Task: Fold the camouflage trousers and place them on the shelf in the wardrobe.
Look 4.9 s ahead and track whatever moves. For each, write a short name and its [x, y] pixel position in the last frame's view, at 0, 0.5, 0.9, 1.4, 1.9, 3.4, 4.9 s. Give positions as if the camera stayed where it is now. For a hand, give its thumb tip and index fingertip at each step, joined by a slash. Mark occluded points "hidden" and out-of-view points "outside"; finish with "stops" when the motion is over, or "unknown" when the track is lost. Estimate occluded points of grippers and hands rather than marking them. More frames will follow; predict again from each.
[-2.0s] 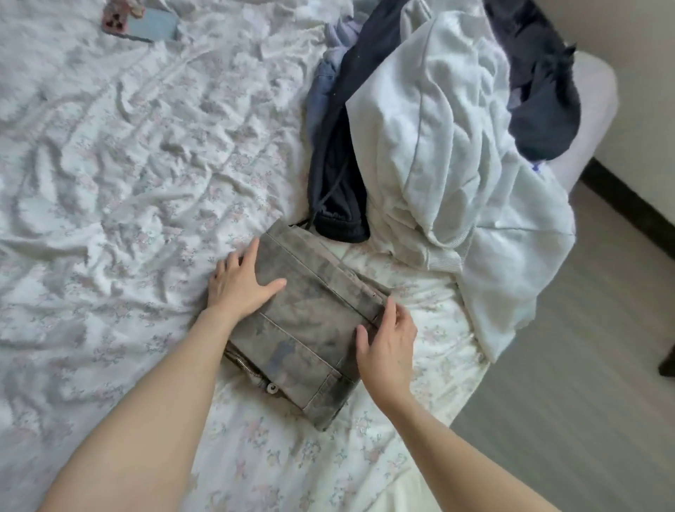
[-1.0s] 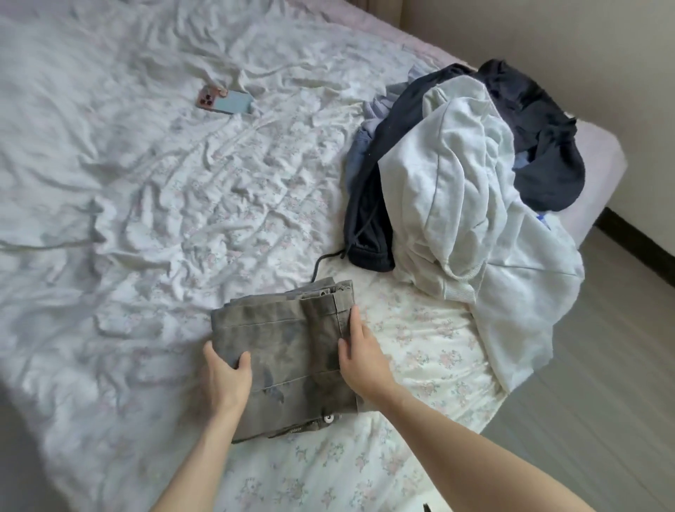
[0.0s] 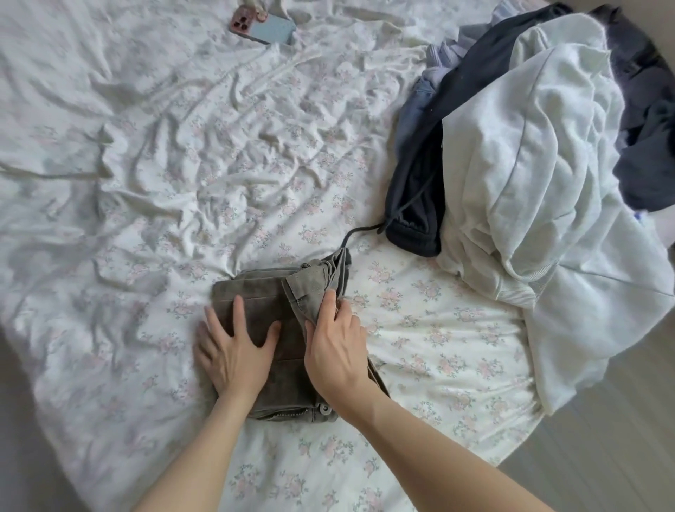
camouflage trousers: [290, 343] [282, 347] [293, 345] [237, 373] hidden hidden hidden
left hand: [277, 324]/[236, 297] [266, 316]/[220, 303] [267, 336]/[246, 292] [178, 385]/[119, 268] unknown
right hand: [312, 317]/[333, 283] [317, 321]/[338, 286] [334, 327]/[334, 280] [311, 306]/[308, 207] unknown

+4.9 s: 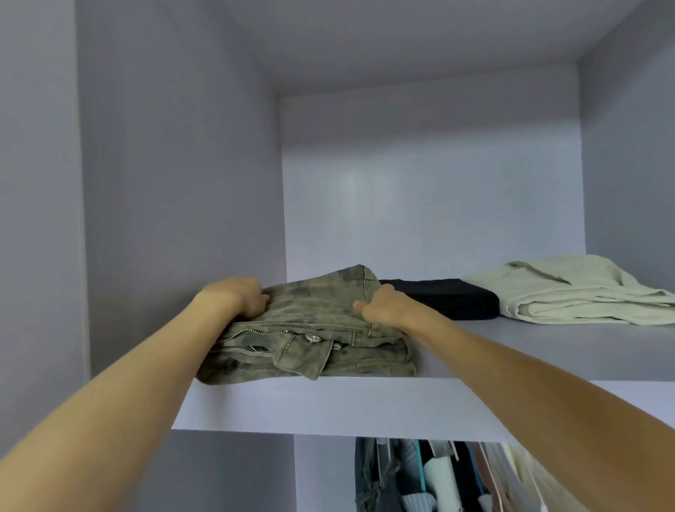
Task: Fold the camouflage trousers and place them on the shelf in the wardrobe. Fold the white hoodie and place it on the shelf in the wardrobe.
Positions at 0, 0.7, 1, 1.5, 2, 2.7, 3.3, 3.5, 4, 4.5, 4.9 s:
camouflage trousers: [311, 325] [300, 331] [292, 333] [287, 329] [312, 362] hidden hidden hidden hidden hidden hidden
left hand: [263, 296]/[252, 298] [285, 288]/[285, 300] [275, 287]/[258, 322] [245, 339]/[250, 308] outside unknown
right hand: [353, 303]/[380, 290] [330, 297]/[324, 311] [304, 315]/[295, 321] [328, 341]/[328, 311] outside unknown

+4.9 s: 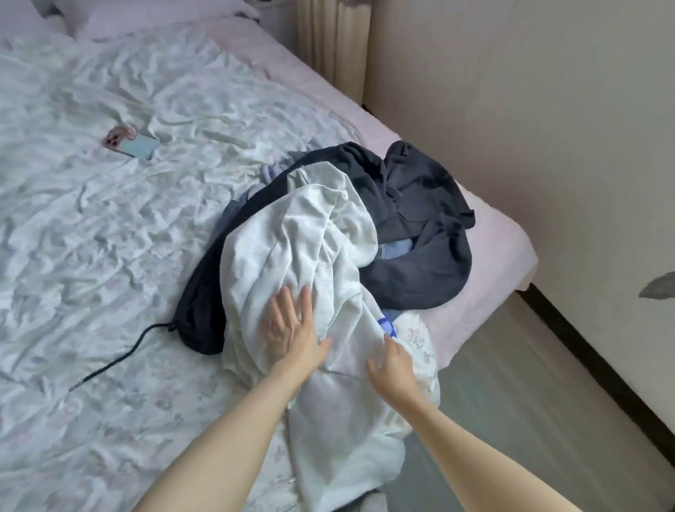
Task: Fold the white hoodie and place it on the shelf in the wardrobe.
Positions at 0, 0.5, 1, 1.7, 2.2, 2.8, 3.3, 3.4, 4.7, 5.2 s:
white hoodie with puppy print: [322, 317] [311, 317] [234, 377] [262, 382] [277, 362] [234, 443] hidden hidden hidden hidden
left hand: [330, 332]/[302, 284] [244, 306]/[254, 283] [128, 434]/[137, 392] [258, 323]/[268, 286] [280, 280]/[293, 276] [229, 366]/[204, 403] unknown
right hand: [371, 362]/[384, 339] [371, 350]/[366, 358] [277, 427]/[276, 441] [323, 369]/[335, 343] [341, 349]/[338, 353] [375, 351]/[359, 328] unknown

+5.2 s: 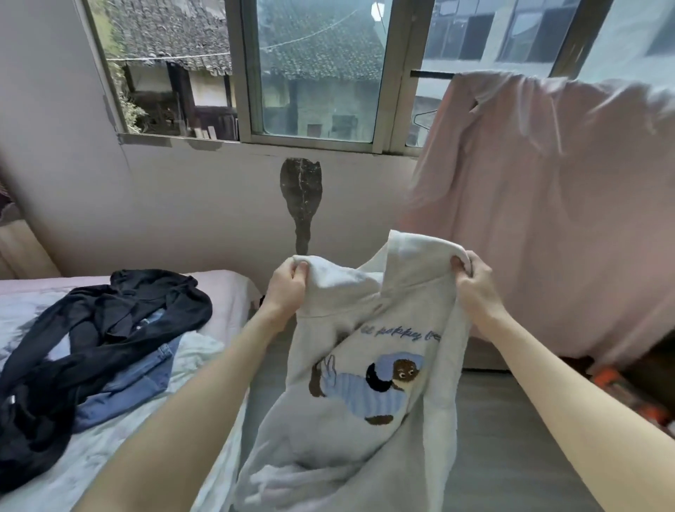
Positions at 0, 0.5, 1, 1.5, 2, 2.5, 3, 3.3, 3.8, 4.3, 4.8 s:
white hoodie with puppy print: [369, 380] [379, 372] [344, 423] [269, 465] outside outside outside outside outside outside outside
left hand: [302, 261]/[311, 264] [314, 338]/[305, 326] [296, 357]/[291, 337] [153, 383]/[158, 395] outside outside outside outside outside outside [32, 355]/[13, 357]
right hand: [454, 256]/[445, 266] [428, 252]/[421, 260] [433, 311]/[412, 308] [327, 327]/[321, 320] [135, 312]/[123, 302] outside outside [27, 490]/[43, 441] [65, 363]/[66, 363] [79, 291]/[66, 287] [129, 297]/[127, 300]

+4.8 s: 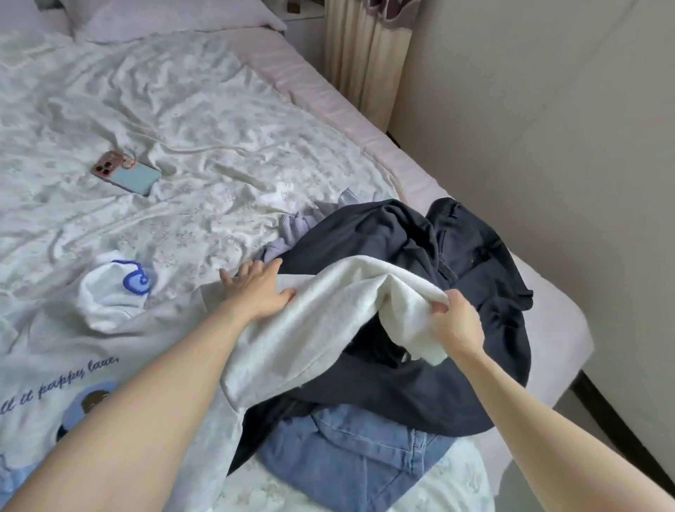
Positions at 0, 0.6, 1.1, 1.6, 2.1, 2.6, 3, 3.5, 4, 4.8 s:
white hoodie with puppy print: [137, 422] [138, 444] outside outside outside outside outside outside outside outside
left hand: [291, 287]/[279, 263] [300, 289]/[291, 260] outside outside outside outside outside outside outside outside
right hand: [446, 307]/[438, 306] [394, 329]/[388, 298] outside outside outside outside outside outside outside outside

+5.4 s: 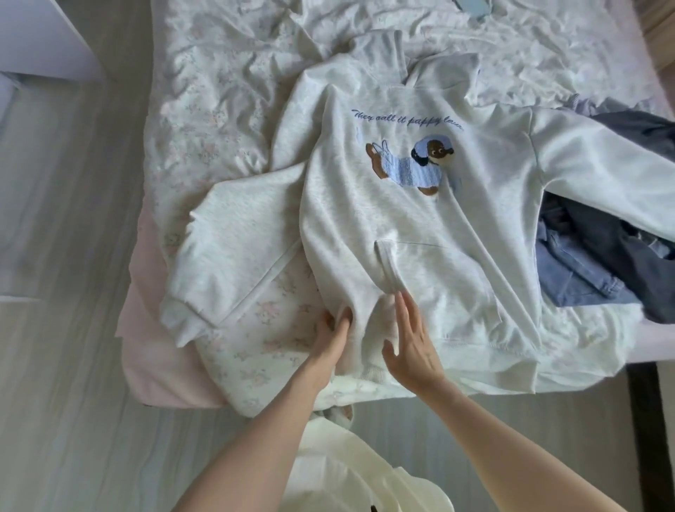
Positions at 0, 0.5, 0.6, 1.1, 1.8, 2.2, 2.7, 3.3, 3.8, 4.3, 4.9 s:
white hoodie with puppy print: [417, 222] [417, 233] [417, 241] [413, 238] [365, 193] [387, 199] [398, 207] [404, 177] [411, 197] [422, 186] [496, 164]
left hand: [346, 303]/[344, 310] [296, 329]/[292, 323] [278, 353]/[274, 350] [238, 308]/[195, 282] [82, 209]/[76, 211] [215, 217]/[222, 220] [317, 179]/[324, 176] [331, 101]/[300, 95] [388, 171]/[397, 142] [487, 161]/[487, 133] [592, 191]/[592, 177]
right hand: [386, 340]/[399, 291] [385, 355]/[374, 326] [385, 370]/[371, 348] [346, 329]/[334, 312] [192, 191]/[192, 188] [242, 212]/[236, 218] [376, 168]/[362, 177] [467, 157]/[463, 169] [464, 210]/[462, 185] [589, 208]/[586, 207] outside

